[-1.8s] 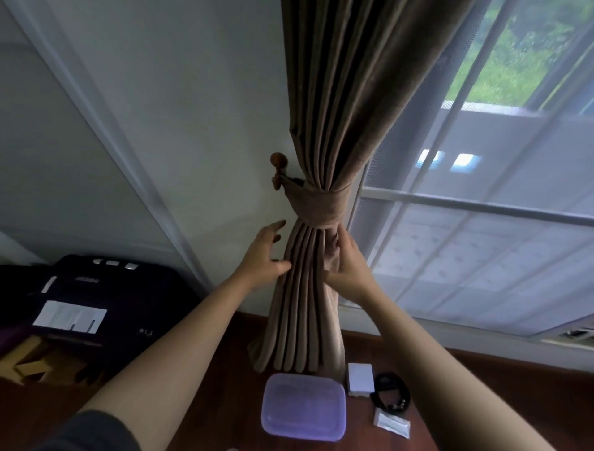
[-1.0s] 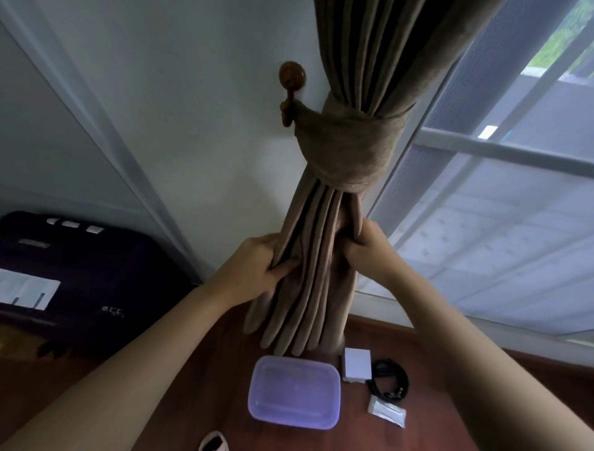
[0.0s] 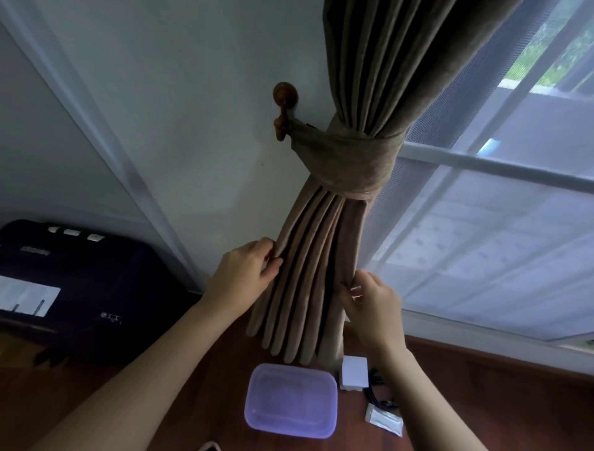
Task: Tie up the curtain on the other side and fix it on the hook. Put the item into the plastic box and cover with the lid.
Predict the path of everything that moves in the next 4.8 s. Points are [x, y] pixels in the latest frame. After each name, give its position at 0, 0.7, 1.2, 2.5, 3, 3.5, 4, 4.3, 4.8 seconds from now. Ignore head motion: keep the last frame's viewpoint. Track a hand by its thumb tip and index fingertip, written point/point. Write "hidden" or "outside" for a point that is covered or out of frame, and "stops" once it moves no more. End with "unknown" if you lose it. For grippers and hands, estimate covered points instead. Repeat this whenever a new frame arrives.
brown pleated curtain: [339, 203] [341, 200] [341, 206] [287, 295] stops
translucent purple plastic box: [291, 403] [291, 403] [291, 403] [291, 403] [291, 403] [300, 427] outside outside outside
translucent purple plastic lid: [291, 401] [291, 401] [291, 401] [291, 401] [291, 401] [301, 424] outside outside outside
left hand: [283, 257]/[271, 256] [297, 243]/[291, 237] [295, 248]/[285, 254] [293, 440]/[280, 421] [266, 394]/[247, 388] [270, 414]/[260, 416] outside/[332, 433] outside/[342, 432] [367, 443]/[354, 424]
right hand: [342, 289]/[349, 292] [324, 251]/[322, 251] [356, 262]/[363, 262] [341, 448]/[350, 421] [329, 412]/[341, 395] [340, 442]/[343, 416] outside outside outside/[417, 447]

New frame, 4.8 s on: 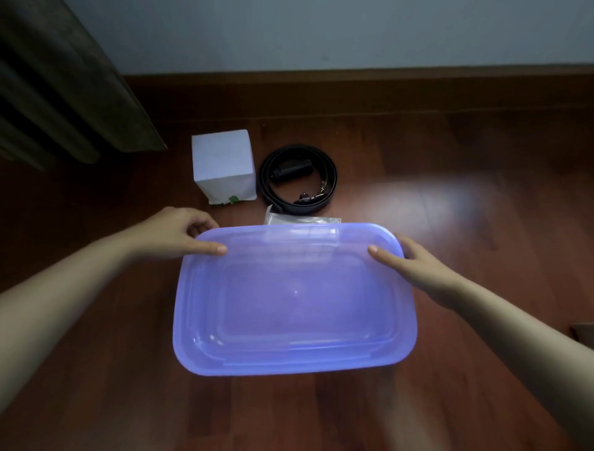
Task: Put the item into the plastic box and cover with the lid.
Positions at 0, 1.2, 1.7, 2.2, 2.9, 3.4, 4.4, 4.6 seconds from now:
translucent purple plastic lid: [295, 296] [430, 182] [458, 218] [433, 224] stops
small white cardboard box: [224, 166] [224, 166] [224, 166] [224, 166] [224, 164] [222, 166] [283, 291] [285, 282]
left hand: [230, 250]/[223, 238] [287, 189]/[283, 179] [312, 253]/[305, 208] [311, 252]/[304, 206] [249, 180]/[232, 164] [254, 178]/[225, 152] [254, 261]/[266, 289] [239, 236]/[253, 253]
right hand: [368, 249]/[365, 241] [545, 210]/[510, 216] [526, 260]/[515, 263] [473, 256]/[490, 261] [395, 282]/[393, 240] [391, 281]/[389, 241] stops

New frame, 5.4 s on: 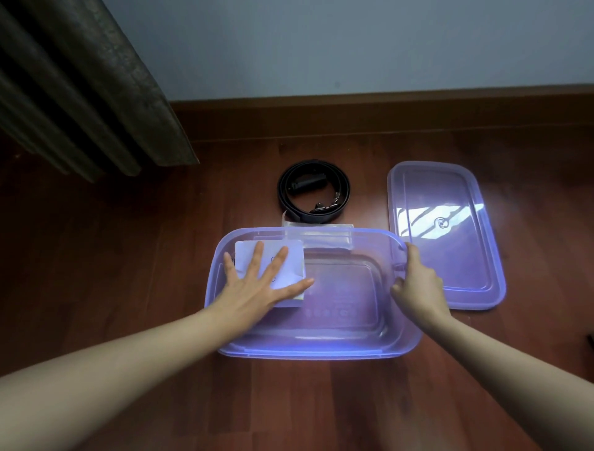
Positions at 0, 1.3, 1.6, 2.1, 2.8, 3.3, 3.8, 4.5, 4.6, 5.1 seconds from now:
translucent purple plastic box: [314, 293] [308, 298] stops
coiled black belt: [314, 191] [361, 174] [367, 258] [345, 285] [346, 291] stops
small black flashlight: [308, 182] [308, 182] [308, 182] [308, 182] [308, 182] [367, 205] [352, 296] stops
silvery sealed packet: [318, 235] [318, 235] [318, 235] [318, 235] [318, 235] [318, 235] [318, 235] [323, 201] [344, 191] [380, 253]
left hand: [260, 308]/[308, 265] [373, 226]/[360, 217] [376, 301]/[364, 293] [355, 319]/[354, 304] [306, 191]/[298, 166] [359, 223]/[348, 213] [371, 276]/[349, 272] [313, 200]/[317, 195] [331, 193]/[334, 189] [344, 245]/[345, 263]
right hand: [406, 281]/[404, 246] [405, 262]/[401, 245] [402, 253]/[389, 246] [403, 254]/[396, 239] [371, 285]/[399, 237] [374, 280]/[397, 238] [377, 280]/[397, 238] [375, 277]/[395, 238] [377, 264]/[394, 237] [406, 252]/[420, 230]

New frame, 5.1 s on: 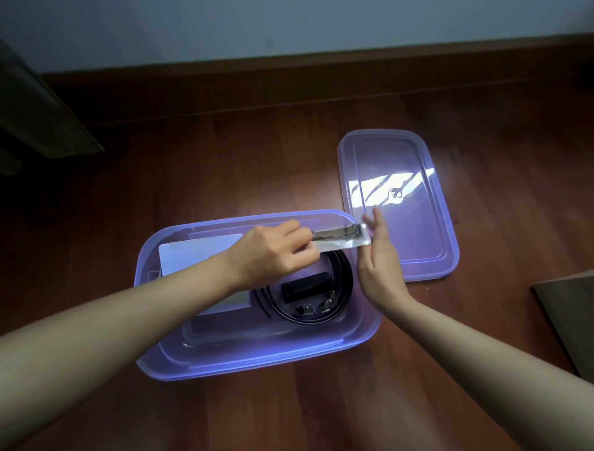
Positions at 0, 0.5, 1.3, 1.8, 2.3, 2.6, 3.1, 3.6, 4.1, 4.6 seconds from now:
translucent purple plastic lid: [398, 203] [398, 203] [396, 201] [409, 181] [301, 220] [271, 243] [262, 284] [262, 275] stops
silvery sealed packet: [329, 239] [305, 244] [300, 249] stops
left hand: [291, 233]/[295, 253] [285, 267]/[288, 254] [319, 375]/[332, 327] [326, 379]/[332, 316] [114, 208]/[149, 204] [158, 258]/[136, 229] [145, 311]/[123, 281] [138, 259]/[137, 260] [145, 233]/[159, 263] [160, 291]/[165, 318]
right hand: [360, 232]/[373, 205] [335, 255]/[328, 237] [404, 255]/[427, 288] [446, 236]/[456, 240] [403, 244]/[397, 215] [376, 246]/[378, 225] [363, 267]/[369, 241] [355, 244]/[377, 225] [346, 211]/[347, 236] [347, 266]/[358, 273]

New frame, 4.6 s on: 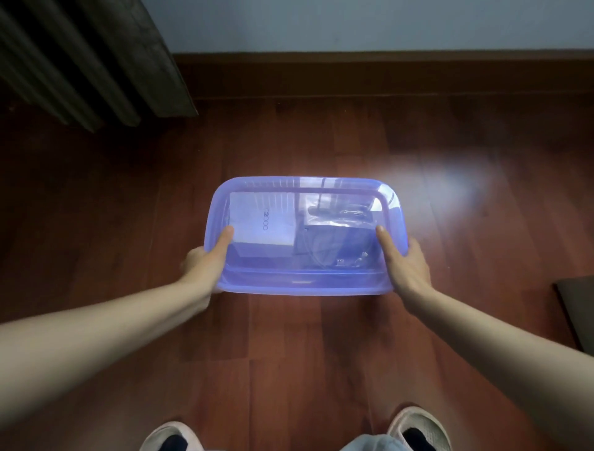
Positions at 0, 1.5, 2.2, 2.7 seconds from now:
translucent purple plastic box: [305, 240] outside outside outside
translucent purple plastic lid: [305, 233] outside outside outside
small white cardboard box: [263, 224] outside outside outside
coiled black belt: [339, 237] outside outside outside
silvery sealed packet: [340, 213] outside outside outside
left hand: [229, 223]/[224, 251] outside outside outside
right hand: [380, 226]/[388, 239] outside [1, 174]/outside outside

